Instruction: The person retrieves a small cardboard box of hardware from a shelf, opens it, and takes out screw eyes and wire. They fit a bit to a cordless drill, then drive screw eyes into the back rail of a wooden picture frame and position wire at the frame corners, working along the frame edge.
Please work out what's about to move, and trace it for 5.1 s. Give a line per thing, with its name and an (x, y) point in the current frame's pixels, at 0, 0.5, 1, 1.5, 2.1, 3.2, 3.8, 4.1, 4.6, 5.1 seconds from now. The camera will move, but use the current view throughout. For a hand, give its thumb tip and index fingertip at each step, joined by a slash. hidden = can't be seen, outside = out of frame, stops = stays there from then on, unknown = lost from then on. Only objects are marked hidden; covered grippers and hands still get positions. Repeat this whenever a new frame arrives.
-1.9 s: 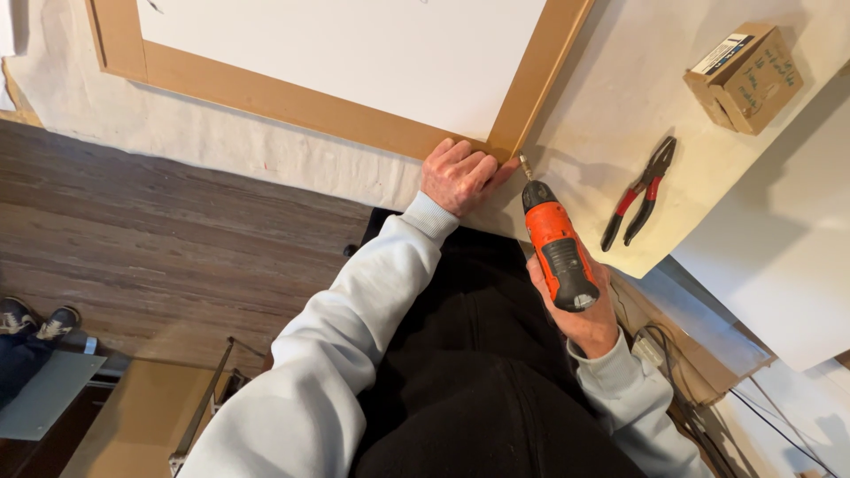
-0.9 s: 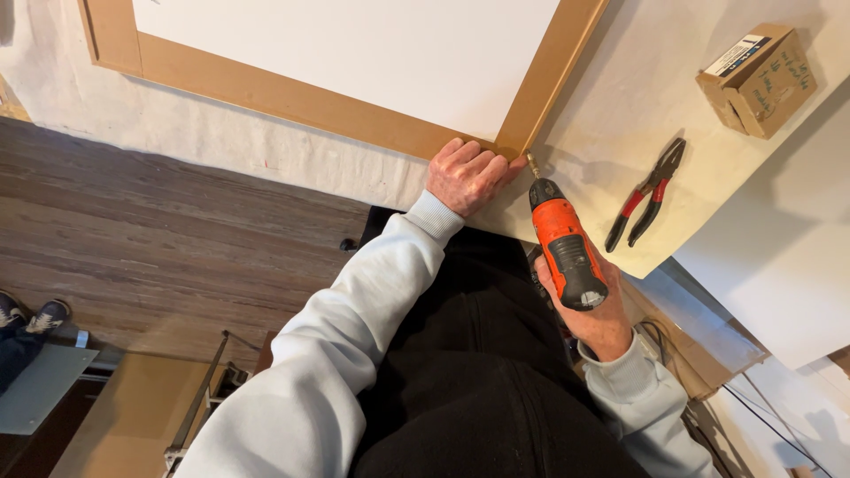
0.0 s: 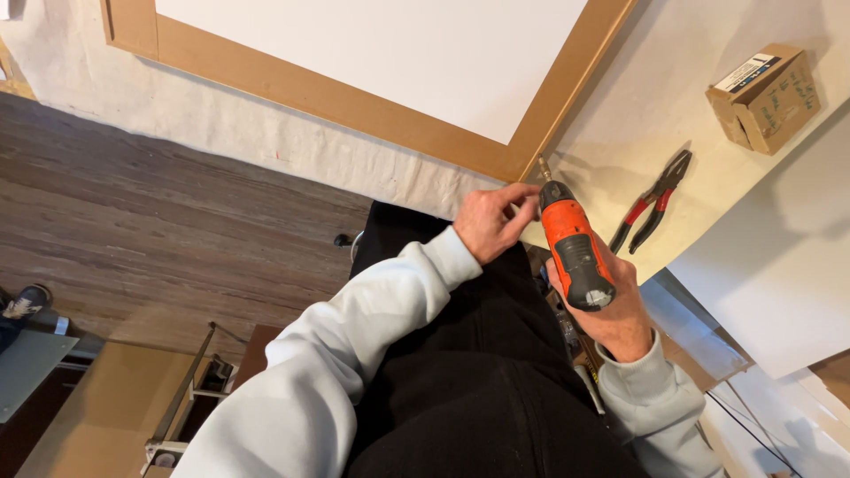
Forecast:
orange and black cordless drill: (572, 242) (606, 342) (594, 336) (348, 371) outside (11, 281) outside outside outside outside
long metal countersink bit: (545, 169) (552, 266) (508, 298) (250, 367) outside outside outside outside hidden outside
left hand: (535, 208)/(530, 203) (532, 260)/(568, 239) (451, 328)/(486, 298) (207, 401)/(177, 390) outside outside unknown
right hand: (549, 265)/(562, 237) (543, 318)/(545, 292) (526, 344)/(512, 328) (349, 400)/(296, 383) outside outside outside outside outside outside

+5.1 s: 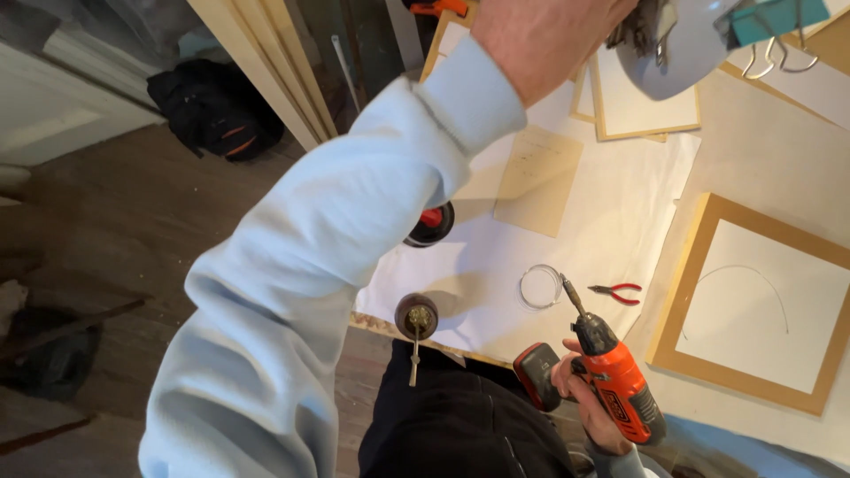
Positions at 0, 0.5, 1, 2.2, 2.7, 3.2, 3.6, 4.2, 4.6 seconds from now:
orange and black cordless drill: (616, 377) (629, 381) (620, 382) (626, 418) (686, 440) outside (671, 454) (657, 448) (631, 427)
long metal countersink bit: (572, 293) (584, 296) (572, 299) (556, 374) (621, 408) (616, 467) (600, 430) (590, 420) (593, 378)
short dark screwdriver bit: hidden hidden hidden (529, 447) outside outside hidden hidden hidden
left hand: (641, 9)/outside (586, 28)/(585, 11) (595, 34)/(601, 10) (527, 446)/(550, 400) outside/(577, 424) outside/(547, 464) (551, 471)/(539, 433) (644, 471)/(646, 432) (633, 424)/(618, 397)
right hand: (568, 379)/(570, 341) (579, 381)/(582, 341) (573, 383)/(573, 343) (582, 407)/(583, 408) (628, 426)/(627, 408) (627, 473)/(619, 441) (621, 437)/(611, 419) (616, 467)/(596, 406) (615, 388)/(608, 376)

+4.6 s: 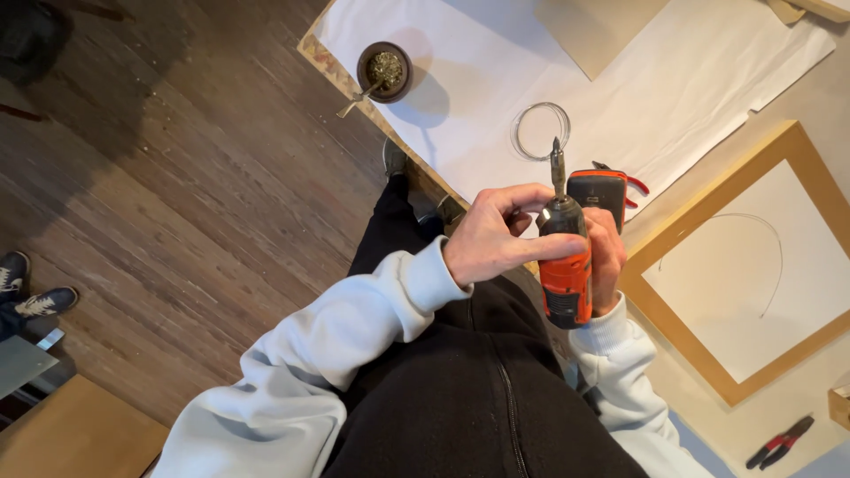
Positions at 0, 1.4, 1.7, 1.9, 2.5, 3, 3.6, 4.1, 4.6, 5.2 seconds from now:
orange and black cordless drill: (564, 266) (556, 262) (543, 255) (551, 250) (559, 275) (573, 299) (580, 302) (586, 305) (576, 286) (585, 279)
long metal countersink bit: (558, 167) (553, 166) (535, 159) (549, 138) (499, 83) (482, 79) stops
short dark screwdriver bit: hidden hidden hidden hidden hidden (503, 129) (601, 207) (590, 242) (575, 255) (592, 233)
left hand: (573, 246)/(571, 220) (542, 231)/(560, 192) (540, 182)/(557, 151) (552, 158)/(568, 150) (510, 91)/(500, 93) (505, 143)/(519, 122) (601, 222)/(631, 219) (600, 224)/(630, 191) (629, 308)/(624, 211) (603, 303)/(600, 215)
right hand: (569, 230)/(569, 213) (549, 233)/(556, 221) (538, 229)/(552, 212) (544, 227)/(557, 210) (545, 250)/(553, 239) (548, 250)/(569, 247) (566, 240)/(593, 245) (561, 236)/(587, 243) (568, 259)/(563, 263) (573, 251)/(575, 245)

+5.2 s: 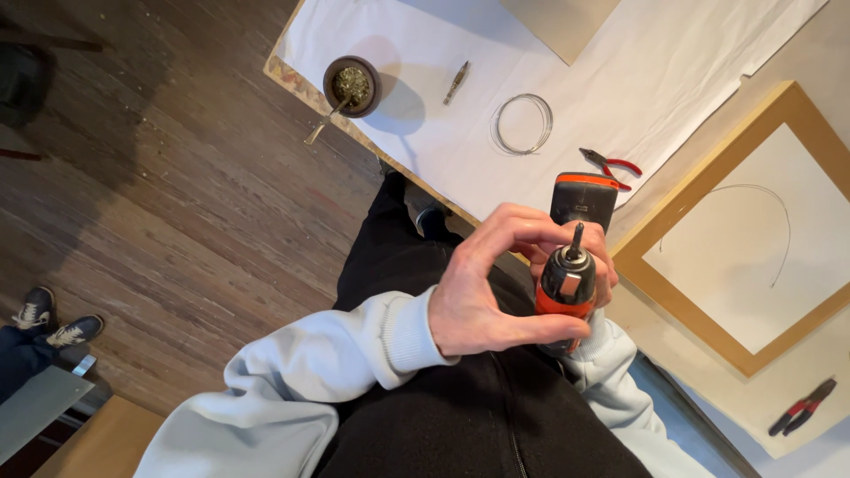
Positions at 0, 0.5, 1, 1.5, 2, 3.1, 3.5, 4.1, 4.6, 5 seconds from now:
orange and black cordless drill: (567, 295) (554, 294) (529, 258) (518, 238) (520, 250) (604, 344) (634, 446) outside (783, 441) (791, 432)
short dark screwdriver bit: (576, 239) (557, 222) (503, 167) (496, 150) (495, 159) (579, 247) (674, 380) (780, 468) (786, 391) (782, 383)
left hand: (577, 331)/(569, 239) (567, 292)/(558, 219) (514, 224)/(516, 170) (529, 215)/(527, 198) (542, 203)/(540, 215) (643, 347)/(664, 301) (743, 427)/(753, 395) outside (769, 394)/(752, 395) (775, 375)/(759, 381)
right hand: (558, 260)/(560, 253) (532, 255)/(554, 247) (527, 240)/(531, 220) (535, 217)/(536, 206) (541, 222)/(547, 210) (565, 314)/(571, 297) (626, 421)/(633, 414) outside (767, 449)/(777, 440) (780, 439)/(789, 427)

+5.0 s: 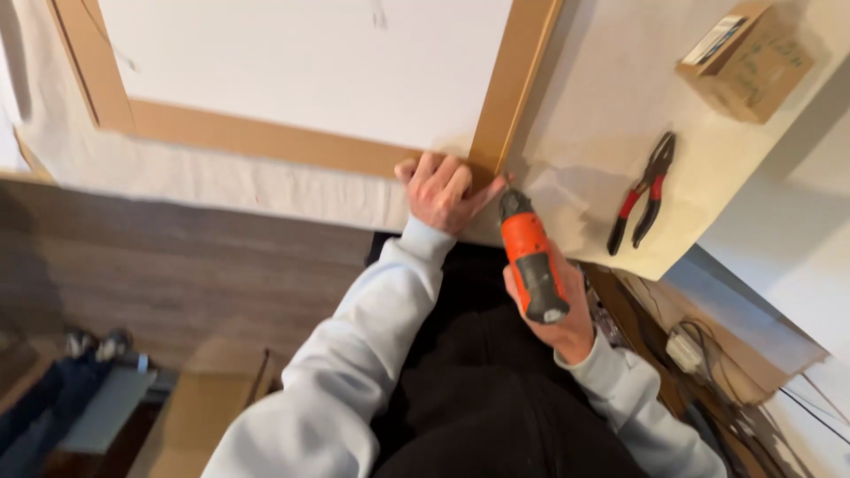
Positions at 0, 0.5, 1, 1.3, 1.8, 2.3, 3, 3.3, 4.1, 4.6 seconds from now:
orange and black cordless drill: (530, 252) (539, 239) (539, 235) (538, 234) (541, 200) (526, 202) (525, 195) (526, 198) (523, 193) (451, 243)
short dark screwdriver bit: (507, 179) (513, 168) (513, 162) (514, 163) (520, 158) (513, 166) (516, 168) (516, 173) (515, 166) (387, 170)
left hand: (505, 169)/(460, 193) (508, 157)/(467, 182) (509, 158)/(468, 182) (509, 158)/(467, 181) (609, 288)/(592, 255) (598, 253)/(569, 255) (593, 234)/(576, 232) (592, 237)/(574, 232) (585, 233)/(583, 230) (333, 245)/(331, 240)
right hand: (510, 269)/(525, 246) (515, 255)/(529, 230) (513, 255)/(529, 234) (513, 253)/(528, 230) (460, 245)/(471, 219) (539, 288)/(557, 260) (544, 284)/(559, 265) (551, 298)/(573, 262) (552, 260)/(561, 251) (430, 285)/(440, 263)

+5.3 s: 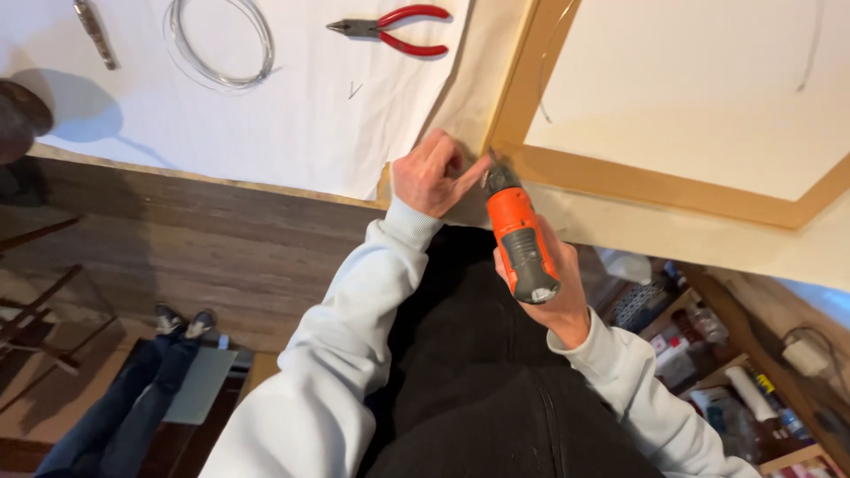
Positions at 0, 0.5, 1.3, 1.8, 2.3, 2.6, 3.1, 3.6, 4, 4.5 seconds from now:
orange and black cordless drill: (518, 231) (503, 228) (501, 220) (508, 195) (505, 195) (494, 189) (489, 187) (481, 176) (618, 267) outside
short dark screwdriver bit: (493, 157) (491, 151) (488, 145) (500, 152) (501, 160) (490, 156) (486, 155) (484, 144) (586, 184) outside
left hand: (489, 162)/(454, 169) (484, 153)/(452, 157) (484, 147)/(450, 152) (580, 277)/(557, 245) (569, 235)/(525, 240) (560, 229)/(523, 231) (553, 227)/(512, 232) (531, 208)/(506, 218) (670, 440)/(665, 414) (848, 269)/outside
right hand: (498, 261)/(510, 231) (481, 247)/(498, 225) (477, 243)/(497, 226) (543, 259)/(543, 239) (559, 282)/(556, 258) (536, 267)/(537, 250) (521, 262)/(533, 261) (510, 256)/(523, 246) (615, 293)/(636, 274) outside

